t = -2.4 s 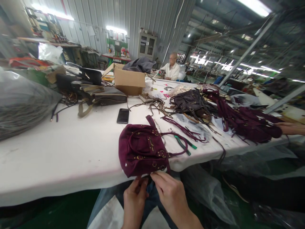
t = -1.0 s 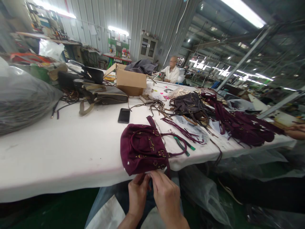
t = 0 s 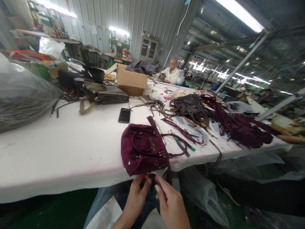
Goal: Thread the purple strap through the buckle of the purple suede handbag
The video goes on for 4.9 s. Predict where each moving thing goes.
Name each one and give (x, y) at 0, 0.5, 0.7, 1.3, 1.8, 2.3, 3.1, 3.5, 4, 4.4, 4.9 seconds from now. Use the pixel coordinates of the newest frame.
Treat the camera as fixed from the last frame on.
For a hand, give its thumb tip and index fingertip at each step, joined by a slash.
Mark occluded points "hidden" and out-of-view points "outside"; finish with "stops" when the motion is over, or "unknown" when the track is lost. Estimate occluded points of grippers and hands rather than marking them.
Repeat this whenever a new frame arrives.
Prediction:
thin purple strap: (155, 181) (154, 192) (152, 189) (156, 210) (151, 207) (153, 193) (156, 212) (156, 216) (155, 212) (153, 216) (153, 209)
left hand: (150, 177)/(151, 179) (152, 185)/(154, 187) (153, 191)/(152, 197) (153, 194)/(157, 200) (152, 193)/(156, 198) (153, 193)/(156, 188) (154, 190)/(156, 188) (154, 189)/(156, 188) (151, 188)/(145, 184) (154, 193)/(149, 193) (156, 192)/(155, 199)
right hand: (157, 186)/(154, 175) (152, 184)/(149, 192) (151, 181)/(150, 181) (148, 179)/(148, 187) (149, 186)/(149, 187) (154, 197)/(152, 201) (152, 202)/(155, 200) (153, 199)/(149, 206) (151, 198)/(150, 210) (150, 196)/(147, 210) (150, 198)/(147, 210)

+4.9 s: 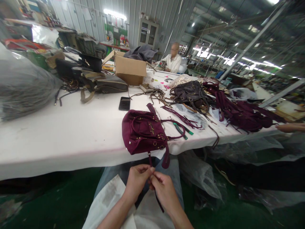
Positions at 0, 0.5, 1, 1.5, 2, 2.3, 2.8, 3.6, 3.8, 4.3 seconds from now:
thin purple strap: (152, 181) (152, 181) (146, 162) (145, 161) (141, 159) (144, 161) (144, 162) (147, 164) stops
left hand: (155, 168)/(154, 174) (149, 166)/(150, 168) (143, 171)/(151, 166) (140, 171)/(147, 166) (139, 171)/(145, 163) (139, 166)/(146, 162) (144, 160)/(143, 161) (145, 160)/(143, 159) (144, 160)/(145, 159) (144, 163)/(146, 158)
right hand: (150, 172)/(147, 181) (154, 183)/(146, 181) (148, 164)/(147, 158) (147, 163)/(142, 159) (147, 162)/(144, 163) (149, 162)/(146, 163) (150, 161)/(147, 161) (144, 163)/(142, 164) (144, 164)/(142, 162) (145, 163)/(144, 160)

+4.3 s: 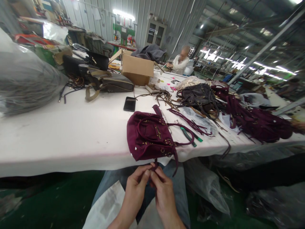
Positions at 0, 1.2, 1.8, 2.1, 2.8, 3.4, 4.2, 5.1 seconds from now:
left hand: (149, 172)/(151, 166) (145, 176)/(146, 171) (149, 175)/(150, 178) (149, 174)/(149, 179) (150, 176)/(150, 179) (150, 170)/(151, 178) (150, 176)/(150, 166) (154, 175)/(155, 182)
right hand: (150, 171)/(149, 167) (149, 170)/(148, 175) (150, 172)/(146, 169) (150, 172)/(148, 170) (151, 174)/(149, 175) (152, 174)/(149, 180) (148, 179)/(146, 183) (147, 168)/(148, 162)

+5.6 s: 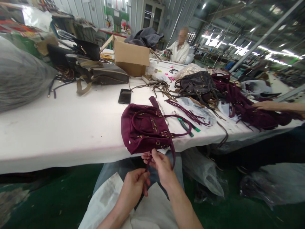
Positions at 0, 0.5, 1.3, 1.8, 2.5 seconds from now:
thin purple strap: (148, 167) (148, 166) (148, 168) (147, 166) (150, 161)
left hand: (148, 172)/(149, 182) (150, 172)/(149, 183) (151, 175)/(149, 188) (147, 173)/(150, 179) (152, 151)/(150, 164)

